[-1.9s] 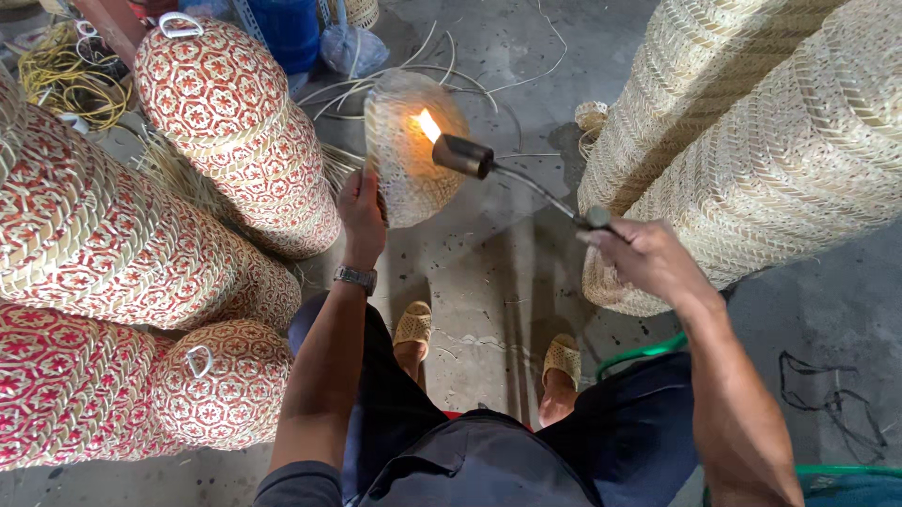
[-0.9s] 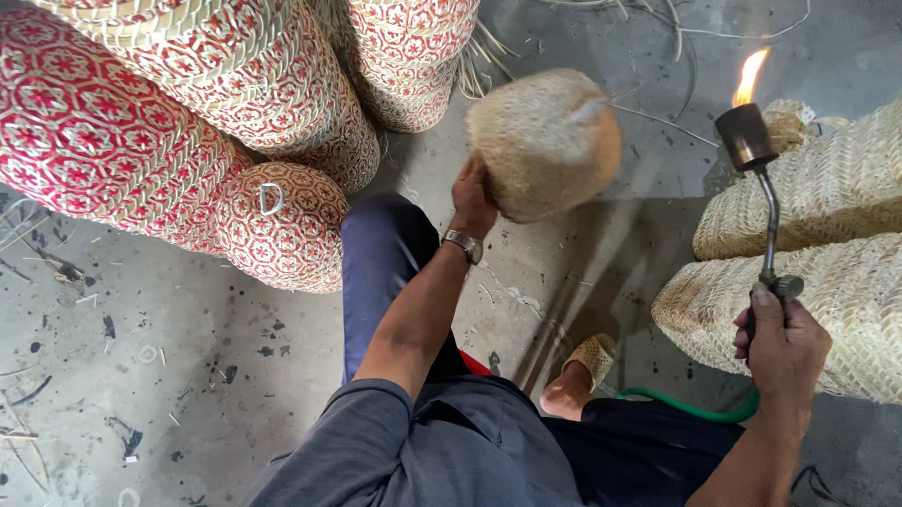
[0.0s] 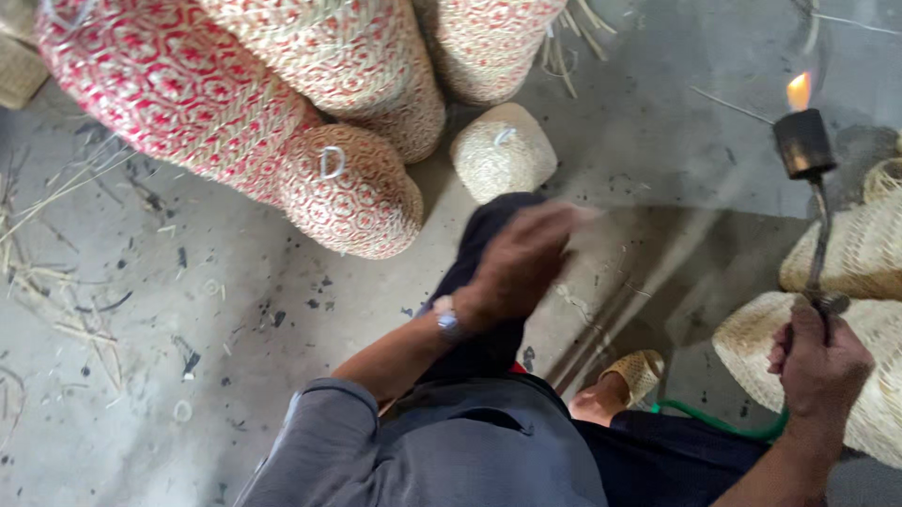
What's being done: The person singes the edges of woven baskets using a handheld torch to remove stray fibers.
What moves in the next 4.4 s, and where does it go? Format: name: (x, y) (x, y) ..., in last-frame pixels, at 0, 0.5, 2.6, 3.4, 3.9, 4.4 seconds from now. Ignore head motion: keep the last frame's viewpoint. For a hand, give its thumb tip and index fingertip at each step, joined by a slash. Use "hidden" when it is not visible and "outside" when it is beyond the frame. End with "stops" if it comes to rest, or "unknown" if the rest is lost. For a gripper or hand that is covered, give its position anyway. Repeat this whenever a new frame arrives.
handheld gas torch: (822, 211) (803, 209) (844, 196) (854, 204) (843, 211) (875, 202)
red-patterned woven basket: hidden hidden (322, 153) (339, 188) stops
left hand: (565, 261)/(573, 226) (428, 243)/(407, 256) (298, 99)/(300, 102) unknown
right hand: (802, 305)/(782, 333) (781, 305)/(764, 329) (803, 302)/(780, 327) (818, 303)/(791, 325) (807, 309)/(780, 337) (822, 312)/(794, 332)

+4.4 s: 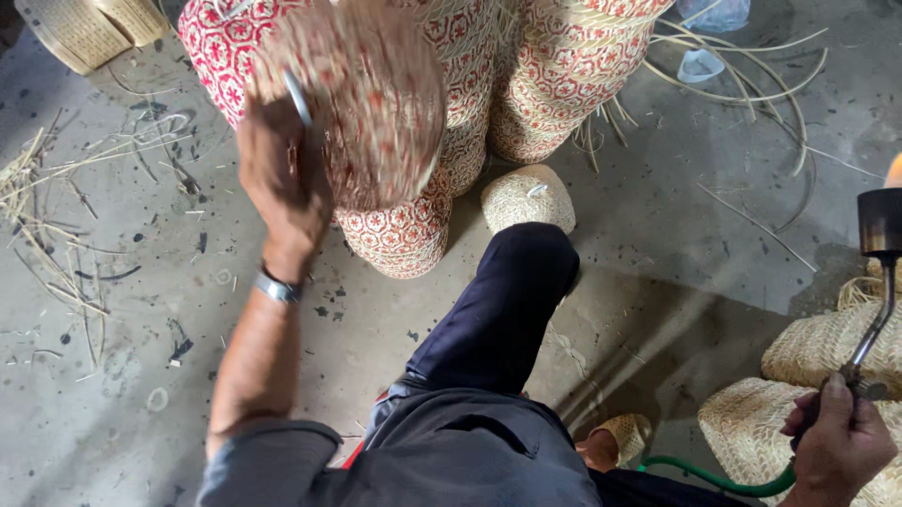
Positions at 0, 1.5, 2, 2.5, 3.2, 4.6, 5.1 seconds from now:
handheld gas torch: (886, 296) (785, 302) (809, 297) (876, 314) (854, 293) (838, 285) (827, 279)
red-patterned woven basket: (355, 106) hidden hidden (404, 195) hidden hidden hidden
red-patterned woven basket: hidden hidden hidden (279, 73) (383, 182) (377, 187) (377, 187)
right hand: (833, 392)/(805, 408) (767, 382)/(758, 384) (779, 389)/(770, 383) (829, 393)/(801, 413) (810, 374)/(784, 395) (800, 370)/(773, 390) (795, 363)/(771, 385)

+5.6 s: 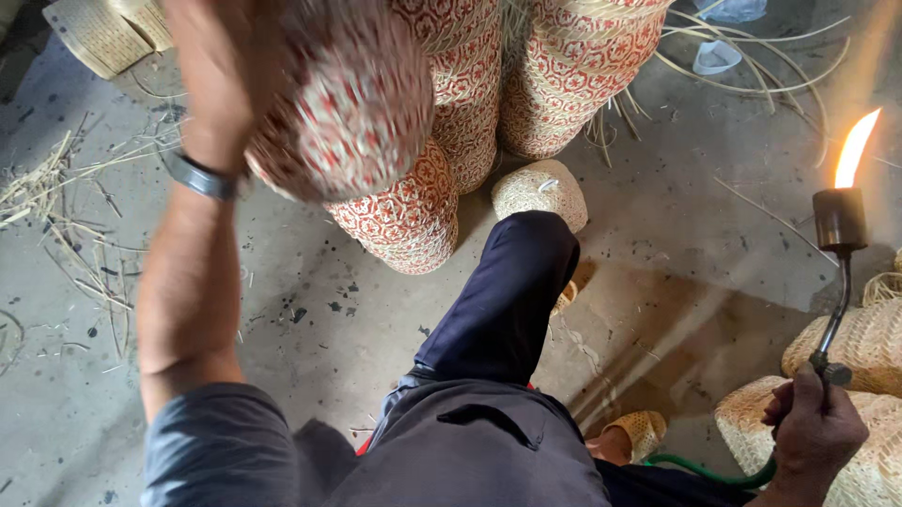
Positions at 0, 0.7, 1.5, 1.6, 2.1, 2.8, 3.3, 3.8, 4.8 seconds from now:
handheld gas torch: (844, 284) (836, 285) (844, 281) (859, 283) (852, 268) (821, 258) (841, 258) (856, 267) (853, 279)
red-patterned woven basket: hidden (383, 167) (354, 173) (354, 173) (351, 198) (321, 185) stops
short stack of red-patterned baskets: (403, 225) (403, 225) (403, 225) (403, 225) (359, 220) (337, 209) (350, 202) stops
tall stack of red-patterned baskets: (458, 85) (458, 85) (458, 85) (458, 85) (458, 85) (458, 85) (458, 85) (434, 90) (404, 72)
right hand: (803, 374)/(781, 395) (800, 370)/(778, 394) (801, 372)/(780, 393) (815, 373)/(794, 397) (817, 357)/(802, 372) (794, 345)/(779, 361) (808, 350)/(787, 369) (810, 359)/(793, 371) (815, 356)/(799, 369)

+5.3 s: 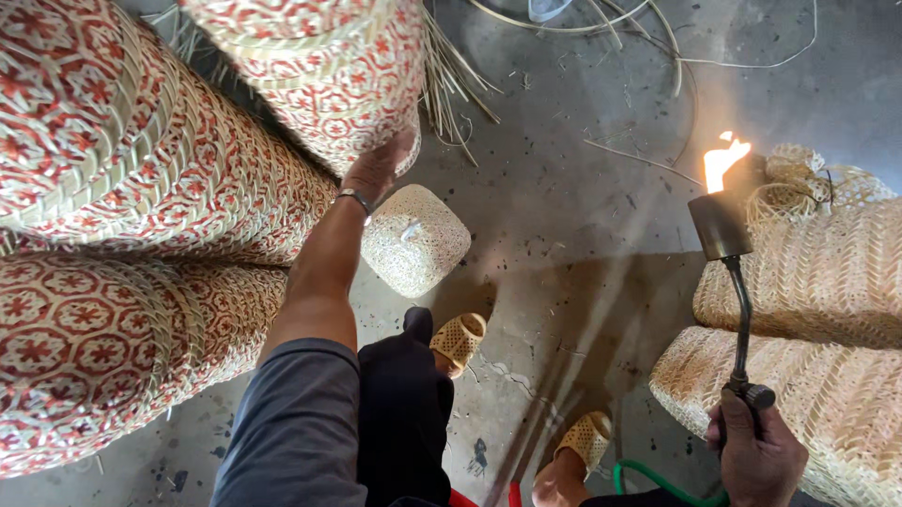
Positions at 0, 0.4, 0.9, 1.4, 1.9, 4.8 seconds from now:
handheld gas torch: (743, 296) (734, 294) (734, 295) (737, 313) (751, 307) (833, 478)
tall stack of red-patterned baskets: (331, 77) (281, 77) (270, 72) (330, 87) stops
left hand: (376, 148)/(390, 136) (349, 162)/(365, 131) (360, 171)/(367, 139) (421, 296)/(421, 254) (409, 313)/(410, 282) outside
right hand: (732, 395)/(723, 398) (725, 389)/(714, 389) (726, 392)/(712, 397) (725, 408)/(710, 420) (729, 405)/(718, 413) outside

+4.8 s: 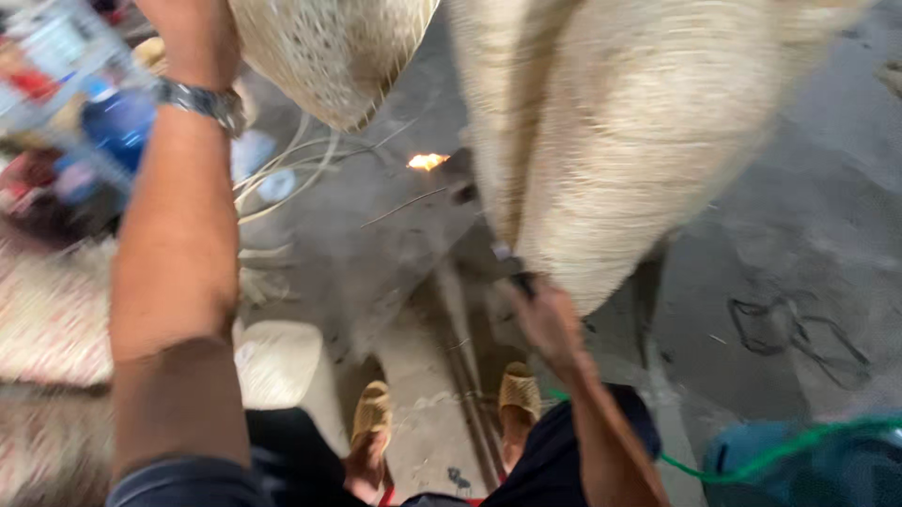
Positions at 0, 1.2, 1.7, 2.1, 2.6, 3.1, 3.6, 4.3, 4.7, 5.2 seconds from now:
handheld gas torch: (490, 237) (388, 236) (420, 211) (427, 188) (444, 181) (443, 192) (443, 233) (417, 205) (398, 175) (486, 191)
plain woven basket: (335, 49) (222, 187) (225, 224) (247, 248) (246, 248) (263, 219) (249, 177) (303, 199) (341, 224) (371, 236)
left hand: outside (96, 163)/(121, 162) (106, 180)/(132, 173) (134, 203)/(159, 195) (213, 228)/(233, 217) (239, 239)/(258, 227) (240, 221)/(252, 208) (264, 245)/(278, 228) (299, 250)/(317, 233) (346, 262)/(369, 245)
right hand: (506, 289)/(522, 284) (460, 292)/(451, 269) (512, 265)/(517, 253) (511, 245)/(519, 227) (529, 240)/(553, 250) (522, 248)/(526, 231) (518, 276)/(512, 266) (475, 256)/(476, 245) (453, 241)/(461, 246) (456, 269)/(466, 293)

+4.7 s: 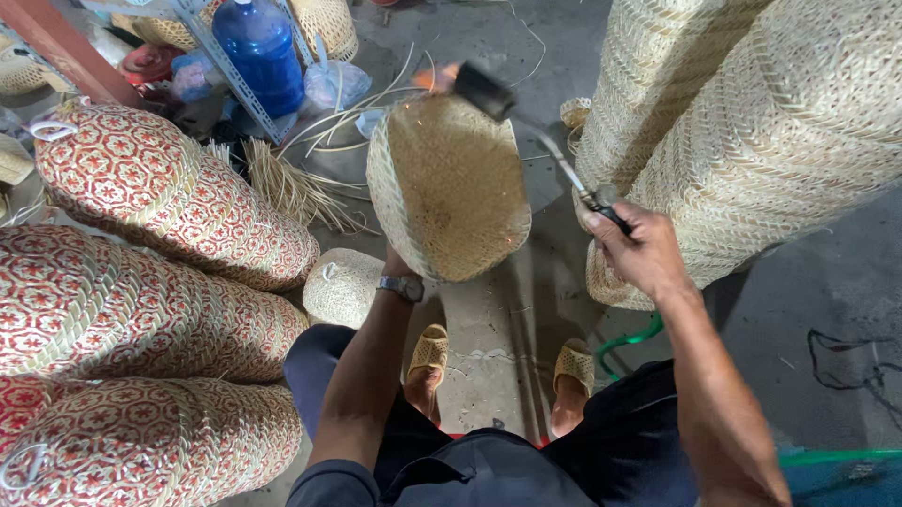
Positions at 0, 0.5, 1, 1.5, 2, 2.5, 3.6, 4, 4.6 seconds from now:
handheld gas torch: (550, 145) (621, 181) (659, 144) (563, 165) (480, 250) (492, 219) (458, 220) (458, 206) (454, 210)
plain woven basket: (448, 186) (478, 203) (533, 243) (518, 272) (483, 221) (462, 212) (422, 175) (416, 167) (399, 166)
left hand: (405, 201)/(422, 190) (450, 221)/(469, 212) (417, 232)/(435, 231) (454, 280)/(456, 271) (433, 265)/(438, 259) (429, 267)/(421, 255) (407, 251)/(389, 233) (405, 247)/(387, 229) (400, 244)/(372, 224)
right hand: (587, 219)/(589, 227) (568, 249)/(570, 275) (617, 242)/(620, 246) (579, 241)/(595, 248) (518, 300)/(526, 294) (520, 274)/(533, 277) (488, 273)/(507, 281) (484, 259)/(498, 261) (479, 255)/(499, 254)

